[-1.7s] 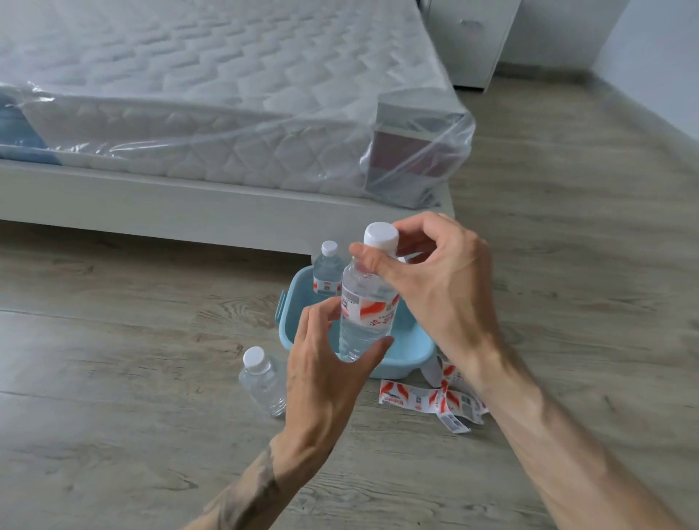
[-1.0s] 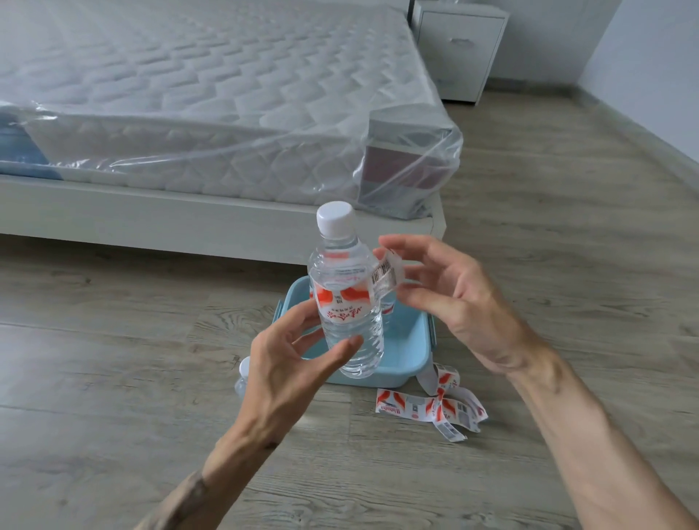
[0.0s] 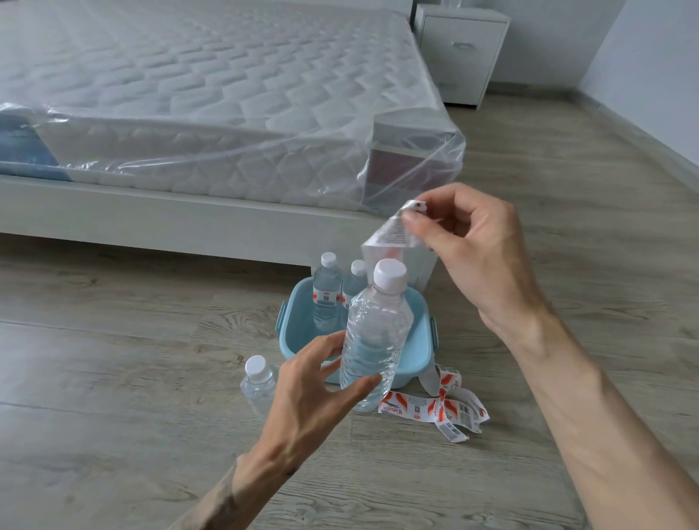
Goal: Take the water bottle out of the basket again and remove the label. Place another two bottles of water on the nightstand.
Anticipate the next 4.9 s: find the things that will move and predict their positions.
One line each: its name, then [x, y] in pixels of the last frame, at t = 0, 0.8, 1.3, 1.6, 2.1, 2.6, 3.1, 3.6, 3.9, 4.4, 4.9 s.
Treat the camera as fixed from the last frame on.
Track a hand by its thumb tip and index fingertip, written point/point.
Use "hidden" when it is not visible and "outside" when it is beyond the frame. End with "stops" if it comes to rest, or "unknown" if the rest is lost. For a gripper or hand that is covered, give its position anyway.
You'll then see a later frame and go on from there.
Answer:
clear water bottle with white cap: [376, 337] [353, 346] [353, 347] [342, 361] [349, 385] [344, 390] [356, 355] hidden hidden hidden hidden
red and white bottle label: [392, 239] [477, 388] [474, 400] [474, 400] [474, 400] [474, 400] [474, 400] [474, 400] [474, 400] hidden hidden
clear water bottle with white cap: [261, 389] [261, 389] [261, 389] [261, 389] [261, 389] [254, 367] [270, 314] hidden hidden hidden hidden
left hand: [378, 376]/[359, 331] [358, 384]/[344, 345] [357, 383]/[342, 347] [343, 396]/[333, 357] [304, 426]/[296, 424] [286, 402]/[252, 379] [295, 373]/[273, 349] unknown
right hand: [407, 215]/[409, 211] [484, 375]/[486, 367] [406, 352]/[405, 321] [353, 386]/[346, 333] [342, 407]/[351, 368] [332, 415]/[347, 377] [341, 380]/[363, 339] unknown

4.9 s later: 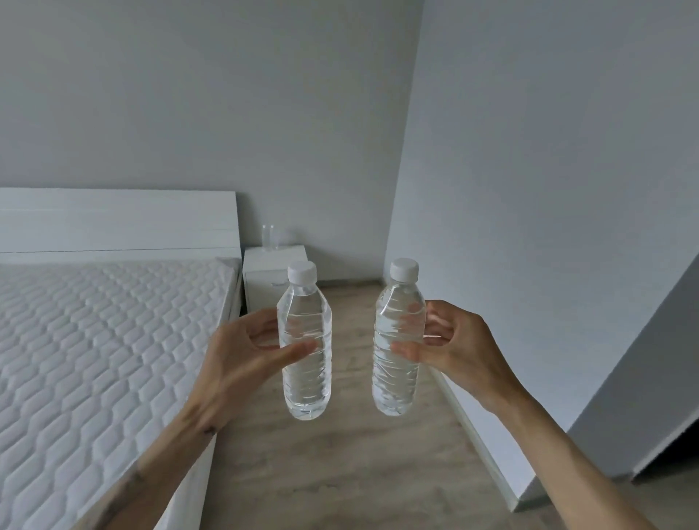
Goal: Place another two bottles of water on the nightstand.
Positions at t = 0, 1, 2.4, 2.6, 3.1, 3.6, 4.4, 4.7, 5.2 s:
clear water bottle with white cap: [398, 339] [311, 179] [274, 183] [274, 196] [274, 229] [274, 239] stops
clear water bottle with white cap: [305, 342] [286, 165] [254, 159] [256, 172] [262, 209] [263, 220] stops
left hand: [315, 346]/[307, 319] [282, 182]/[279, 174] [256, 183]/[254, 177] [257, 197]/[255, 192] [264, 233]/[262, 226] [265, 242]/[262, 234] stops
right hand: [393, 351]/[402, 316] [310, 182]/[312, 173] [272, 185]/[278, 180] [273, 198]/[277, 193] [272, 233]/[275, 227] [272, 242]/[275, 236] stops

